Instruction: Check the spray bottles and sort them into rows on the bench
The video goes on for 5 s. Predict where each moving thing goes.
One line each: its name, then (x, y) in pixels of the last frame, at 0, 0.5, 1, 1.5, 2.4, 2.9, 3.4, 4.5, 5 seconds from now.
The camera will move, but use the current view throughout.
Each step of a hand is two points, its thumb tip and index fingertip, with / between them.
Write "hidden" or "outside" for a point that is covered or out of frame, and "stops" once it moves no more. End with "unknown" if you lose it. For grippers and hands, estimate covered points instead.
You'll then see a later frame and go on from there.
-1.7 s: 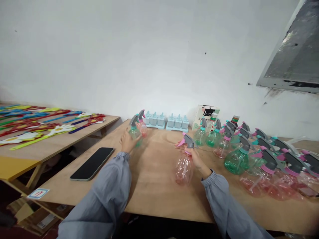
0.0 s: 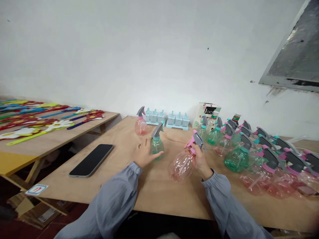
pink spray bottle: (184, 161) (208, 148) (208, 144) stops
green spray bottle: (157, 145) (157, 146) (158, 145) (167, 155) (175, 162) (176, 162) (176, 164) (178, 165) (216, 165)
pink spray bottle: (141, 123) (141, 123) (141, 123) (141, 123) (142, 124) (148, 149) (149, 150) (149, 151) (147, 154)
left hand: (162, 151)/(154, 138) (162, 151)/(154, 138) (162, 152)/(155, 138) (171, 160)/(162, 151) (146, 120)/(142, 117) (151, 139)/(150, 140) (154, 138)/(150, 142) (157, 141)/(157, 130) (158, 140)/(158, 131)
right hand: (190, 142)/(188, 146) (210, 135)/(210, 137) (203, 134)/(210, 133) (177, 147)/(185, 135) (174, 147)/(172, 137) (173, 145)/(174, 144) (173, 145)/(173, 144) (173, 147)/(174, 143) (211, 150)/(213, 138)

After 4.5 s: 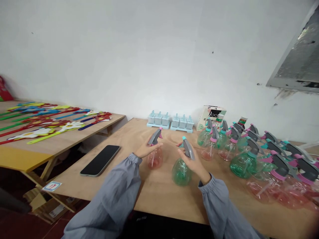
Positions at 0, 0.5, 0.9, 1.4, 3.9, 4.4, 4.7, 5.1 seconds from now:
green spray bottle: (182, 168) (221, 170) (220, 170) (220, 170) (194, 164) (181, 162) (173, 167) (171, 176)
pink spray bottle: (155, 153) (153, 156) (157, 163) (162, 165) (146, 126) stops
left hand: (162, 143)/(162, 132) (163, 143)/(163, 134) (161, 140)/(159, 142) (166, 143)/(165, 144) (150, 125)/(139, 118) (184, 164)/(182, 138) (181, 149)/(181, 141) (180, 150)/(182, 151)
right hand: (178, 149)/(178, 146) (216, 154)/(218, 142) (217, 157)/(215, 150) (218, 157)/(214, 153) (189, 179)/(196, 153) (174, 178)/(184, 154) (211, 154)/(212, 149) (212, 152)/(224, 145)

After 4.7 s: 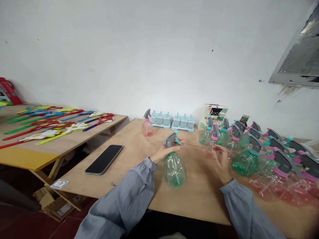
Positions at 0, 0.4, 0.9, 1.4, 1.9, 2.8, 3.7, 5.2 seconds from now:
pink spray bottle: (212, 144) (212, 144) (212, 146) (213, 146) (212, 144) (202, 149) (169, 161) (173, 167)
green spray bottle: (174, 165) (172, 174) (175, 171) (173, 172) (138, 146) (141, 133) stops
green spray bottle: (205, 135) (205, 135) (205, 135) (205, 135) (205, 135) (205, 135) (206, 135) (199, 157)
left hand: (181, 147)/(182, 140) (180, 148)/(182, 150) (178, 147)/(181, 150) (176, 143)/(177, 150) (148, 126)/(146, 126) unknown
right hand: (211, 152)/(213, 147) (213, 150)/(225, 143) (205, 152)/(219, 144) (205, 152)/(218, 144) (204, 152)/(218, 143) (196, 158)/(203, 147) (202, 137)/(215, 134) (195, 163)/(205, 153)

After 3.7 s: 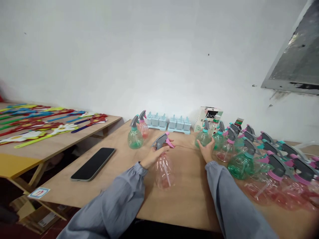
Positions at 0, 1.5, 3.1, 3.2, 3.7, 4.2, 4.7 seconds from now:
pink spray bottle: (164, 166) (169, 173) (123, 146) stops
green spray bottle: (203, 137) (196, 161) (190, 166) (185, 169) (166, 170) (162, 167) (163, 171)
pink spray bottle: (263, 184) (263, 184) (263, 184) (263, 184) (265, 187) (224, 169) (196, 157)
left hand: (171, 146)/(172, 143) (172, 148)/(171, 150) (149, 147)/(143, 137) (184, 165)/(174, 141) (178, 154)/(175, 144) (167, 145)/(169, 142) (164, 144)/(165, 149)
right hand: (198, 139)/(212, 136) (192, 166)/(201, 156) (183, 175)/(194, 160) (176, 181)/(189, 162) (237, 186)/(259, 176) unknown

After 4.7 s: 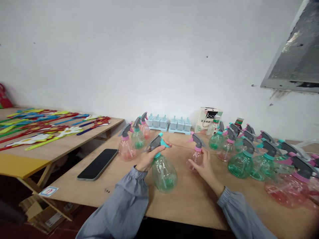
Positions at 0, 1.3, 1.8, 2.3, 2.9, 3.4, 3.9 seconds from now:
green spray bottle: (163, 169) (134, 163) (112, 164) (114, 159) stops
pink spray bottle: (196, 156) (196, 155) (196, 157) (195, 158) (179, 169) (172, 172) (173, 172)
left hand: (164, 144)/(165, 148) (139, 143)/(136, 139) (116, 145)/(113, 148) unknown
right hand: (191, 159)/(199, 148) (189, 162)/(200, 149) (189, 162)/(200, 149) (189, 163)/(198, 152) (188, 173)/(195, 156) (256, 159)/(270, 154) (242, 156)/(257, 153)

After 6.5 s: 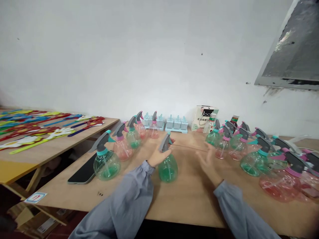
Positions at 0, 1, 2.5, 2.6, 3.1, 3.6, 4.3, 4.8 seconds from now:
green spray bottle: (167, 164) (165, 169) hidden (147, 140) (148, 134) stops
pink spray bottle: (222, 145) (206, 151) (200, 156) (199, 156) (196, 156) (174, 164) (160, 163) (159, 166)
green spray bottle: (213, 136) (213, 136) (213, 136) (213, 136) (213, 136) (213, 136) (210, 142) (205, 156)
left hand: (176, 149)/(174, 140) (173, 148)/(171, 146) unknown
right hand: (196, 154)/(204, 143) (200, 154)/(212, 149) (194, 160)/(204, 150) (194, 160)/(203, 150) (192, 162)/(200, 153) (176, 170)/(183, 154) (205, 140)/(217, 137) (200, 158)/(210, 150)

